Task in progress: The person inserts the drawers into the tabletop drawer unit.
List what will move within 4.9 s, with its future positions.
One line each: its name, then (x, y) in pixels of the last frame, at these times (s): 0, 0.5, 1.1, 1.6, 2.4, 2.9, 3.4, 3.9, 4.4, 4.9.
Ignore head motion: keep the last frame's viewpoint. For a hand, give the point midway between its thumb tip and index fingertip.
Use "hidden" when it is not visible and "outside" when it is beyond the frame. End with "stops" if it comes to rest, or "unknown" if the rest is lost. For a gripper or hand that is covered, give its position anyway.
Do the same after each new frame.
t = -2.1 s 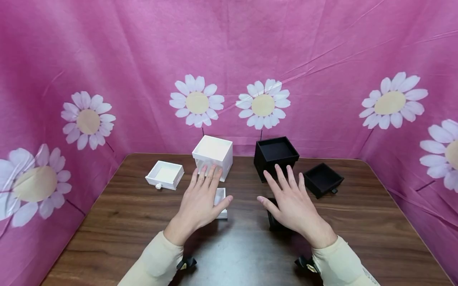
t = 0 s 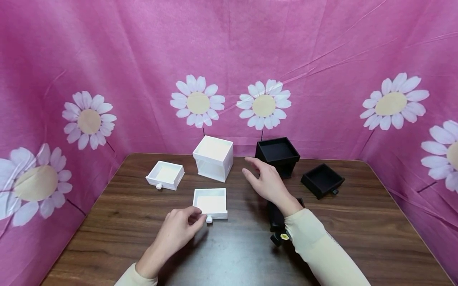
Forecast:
white drawer with knob: (210, 203) (210, 203) (210, 203) (210, 203) (208, 202) (207, 200) (205, 197) (204, 193) (204, 189) (204, 184)
left hand: (208, 219) (212, 224) (214, 228) (216, 228) (216, 226) (213, 224) (209, 217) (207, 211) (206, 206) (206, 200)
right hand: (248, 165) (240, 158) (233, 153) (234, 149) stops

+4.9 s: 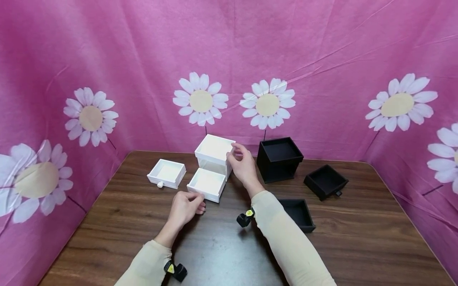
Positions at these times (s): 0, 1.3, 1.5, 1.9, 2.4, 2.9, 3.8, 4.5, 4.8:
white drawer with knob: (207, 184) (206, 180) (206, 179) (207, 179) (209, 177) (208, 176) (212, 173) stops
left hand: (207, 200) (207, 195) (208, 195) (208, 194) (209, 192) (208, 190) (214, 183) (217, 178) (218, 177)

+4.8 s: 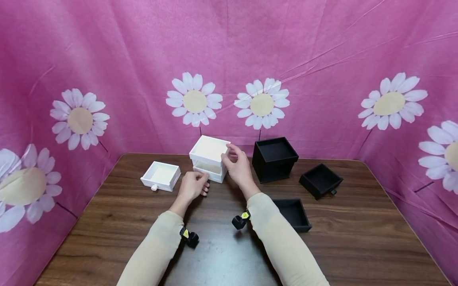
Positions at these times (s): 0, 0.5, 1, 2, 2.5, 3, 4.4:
left hand: (213, 178) (211, 179) (208, 182) (194, 189) (182, 192) (173, 192) (159, 191)

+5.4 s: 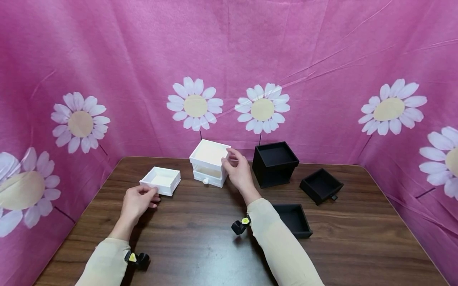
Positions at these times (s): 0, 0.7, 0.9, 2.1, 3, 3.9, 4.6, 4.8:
white drawer with knob: (160, 181) (162, 183) (165, 185) (184, 182) (196, 180) (201, 178) (203, 175) (203, 174)
left hand: (159, 192) (159, 195) (162, 197) (183, 196) (196, 195) (201, 194) (205, 188) (204, 187)

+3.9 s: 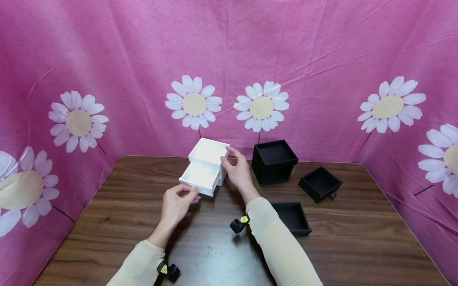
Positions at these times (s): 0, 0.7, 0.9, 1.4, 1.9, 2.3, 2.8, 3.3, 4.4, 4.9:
white drawer with knob: (200, 176) (202, 173) (202, 173) (204, 170) stops
left hand: (200, 193) (204, 187) (203, 186) (207, 181) (208, 177) (210, 174) (210, 174) (209, 175) (226, 189) (234, 185)
right hand: (227, 153) (227, 153) (227, 153) (227, 153) (227, 153) (227, 153) (227, 153) (227, 153) (242, 166) (252, 170)

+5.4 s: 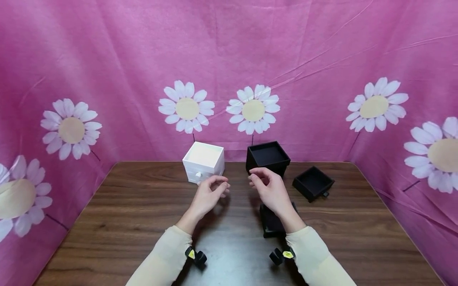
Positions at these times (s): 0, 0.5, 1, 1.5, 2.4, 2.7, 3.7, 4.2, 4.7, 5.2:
black drawer with knob: (276, 221) (276, 221) (276, 221) (276, 221) (276, 221) (276, 221) (276, 221) (284, 219) stops
left hand: (232, 184) (239, 181) (244, 177) (249, 170) (255, 161) (257, 157) (260, 154) stops
right hand: (255, 175) (266, 179) (275, 188) (284, 197) (299, 219) (300, 226) (294, 243) (287, 242) (289, 240) (292, 236)

